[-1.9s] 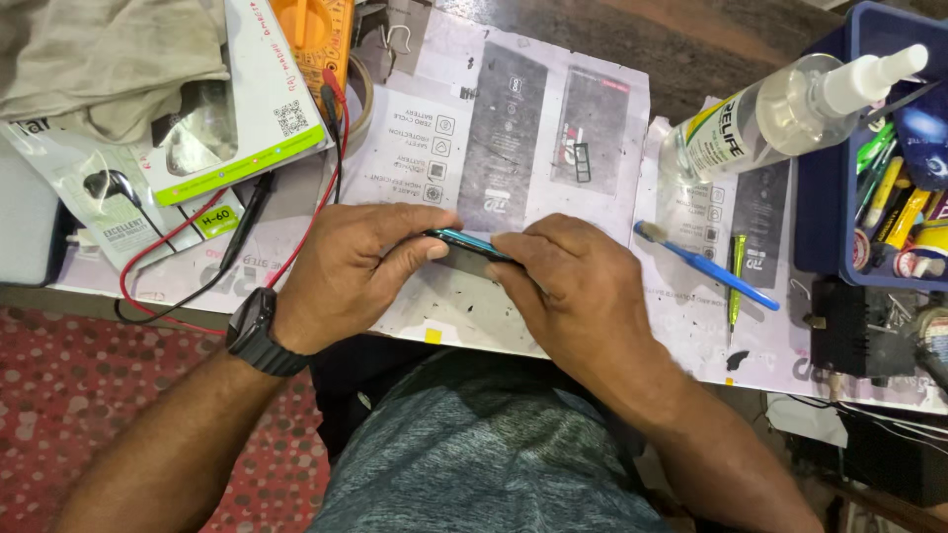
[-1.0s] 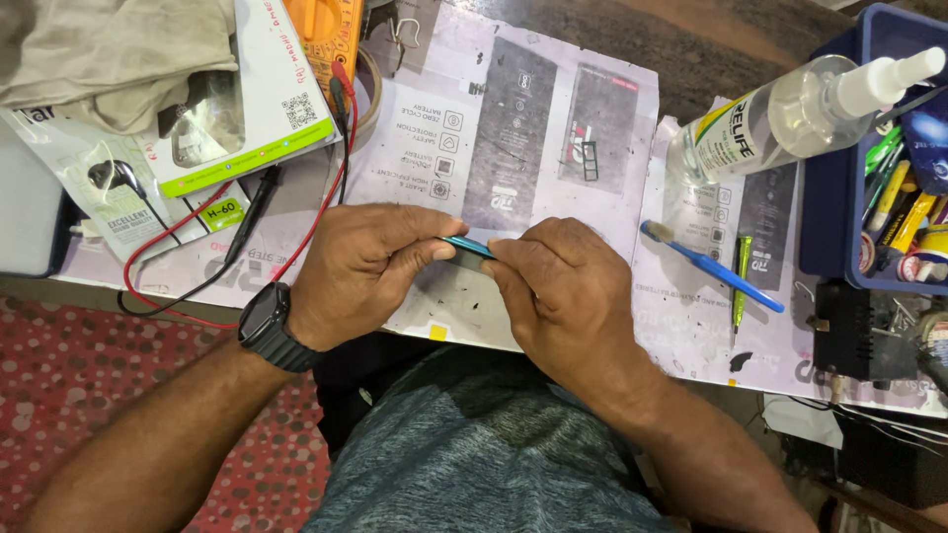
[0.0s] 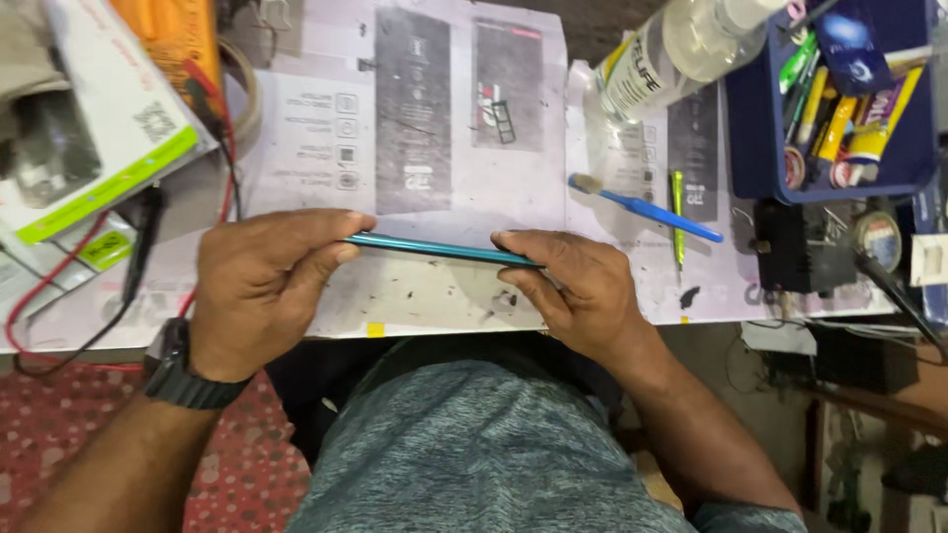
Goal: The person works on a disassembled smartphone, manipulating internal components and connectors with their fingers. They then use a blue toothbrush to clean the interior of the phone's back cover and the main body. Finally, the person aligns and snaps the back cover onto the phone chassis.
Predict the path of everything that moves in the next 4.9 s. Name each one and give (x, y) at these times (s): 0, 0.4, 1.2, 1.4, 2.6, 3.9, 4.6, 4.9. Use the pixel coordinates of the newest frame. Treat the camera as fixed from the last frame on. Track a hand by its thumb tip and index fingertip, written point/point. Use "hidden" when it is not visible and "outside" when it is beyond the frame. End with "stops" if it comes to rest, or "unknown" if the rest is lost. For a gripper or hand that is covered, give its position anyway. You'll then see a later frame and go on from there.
teal smartphone: (441, 249) (446, 250) (430, 228) (429, 228) (448, 231) (490, 230) (473, 231) (494, 239)
left hand: (352, 247)/(357, 222) (356, 240)/(348, 191) (370, 238)/(369, 196) (368, 243)/(370, 200) (394, 252)/(403, 219) (414, 259)/(421, 209) (465, 238)/(462, 209) (497, 246)/(478, 229)
right hand: (499, 274)/(503, 233) (515, 270)/(523, 242) (514, 258)/(512, 246) (508, 256)/(507, 239) (510, 251)/(518, 220) (545, 241)/(549, 218) (521, 252)/(527, 223) (518, 257)/(526, 225)

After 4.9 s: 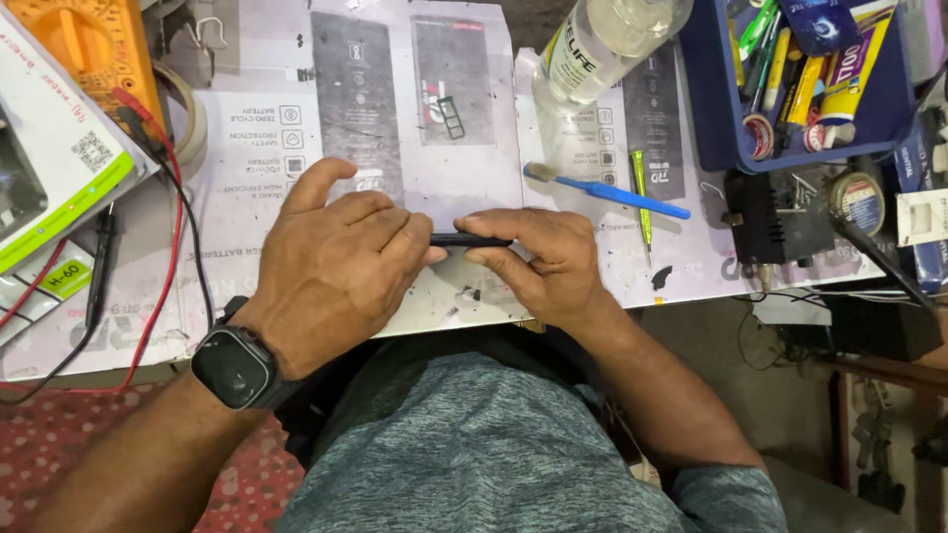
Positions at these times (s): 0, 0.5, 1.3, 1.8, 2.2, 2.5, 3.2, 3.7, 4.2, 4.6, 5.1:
teal smartphone: (438, 240) (418, 243) (387, 248) (349, 257) (350, 255) (351, 256) (398, 250) (459, 289) (404, 260) (380, 259) (386, 259)
left hand: (440, 247)/(417, 232) (401, 253)/(389, 230) (382, 267)/(369, 239) (350, 274)/(336, 248) (349, 272)/(335, 249) (350, 272)/(336, 250) (368, 291)/(362, 252) (454, 315)/(448, 265) (367, 280)/(374, 245) (353, 278)/(339, 255) (383, 272)/(372, 244)
right hand: (470, 255)/(472, 223) (467, 258)/(469, 225) (423, 260)/(434, 235) (371, 268)/(376, 242) (370, 261)/(378, 240) (368, 264)/(376, 241) (452, 236)/(449, 212) (476, 301)/(477, 265) (437, 269)/(445, 220) (415, 263)/(416, 236) (395, 268)/(401, 241)

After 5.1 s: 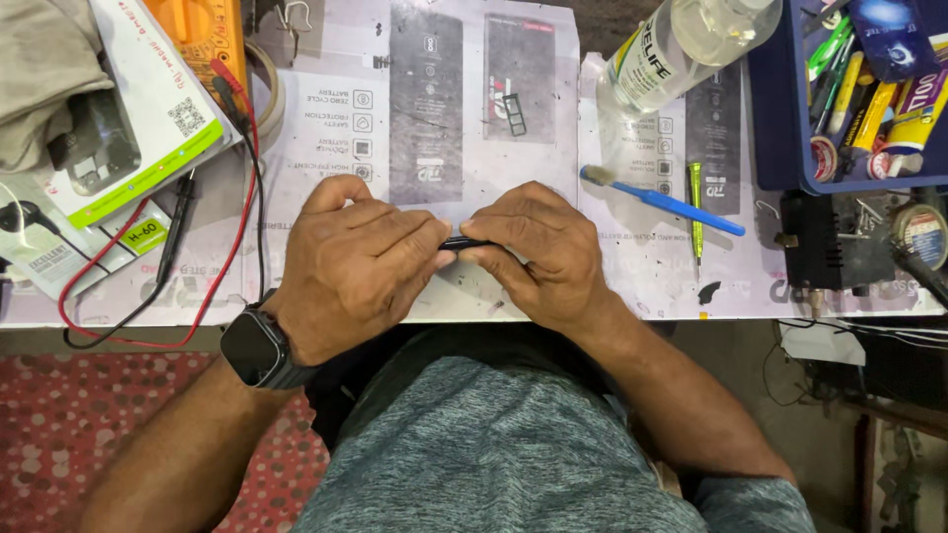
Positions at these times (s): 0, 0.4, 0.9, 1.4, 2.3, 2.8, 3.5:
teal smartphone: (453, 243) (457, 242) (512, 266) (501, 266) (455, 308) (476, 318) (495, 309)
left hand: (449, 256)/(444, 226) (447, 258)/(442, 231) (479, 281)/(485, 244) (478, 284)/(477, 233) (430, 338)/(432, 292) (474, 341)/(472, 293) (500, 332)/(494, 281)
right hand: (459, 253)/(470, 227) (457, 252)/(471, 228) (521, 280)/(536, 242) (494, 286)/(509, 245) (462, 330)/(471, 283) (479, 337)/(491, 294) (509, 320)/(525, 285)

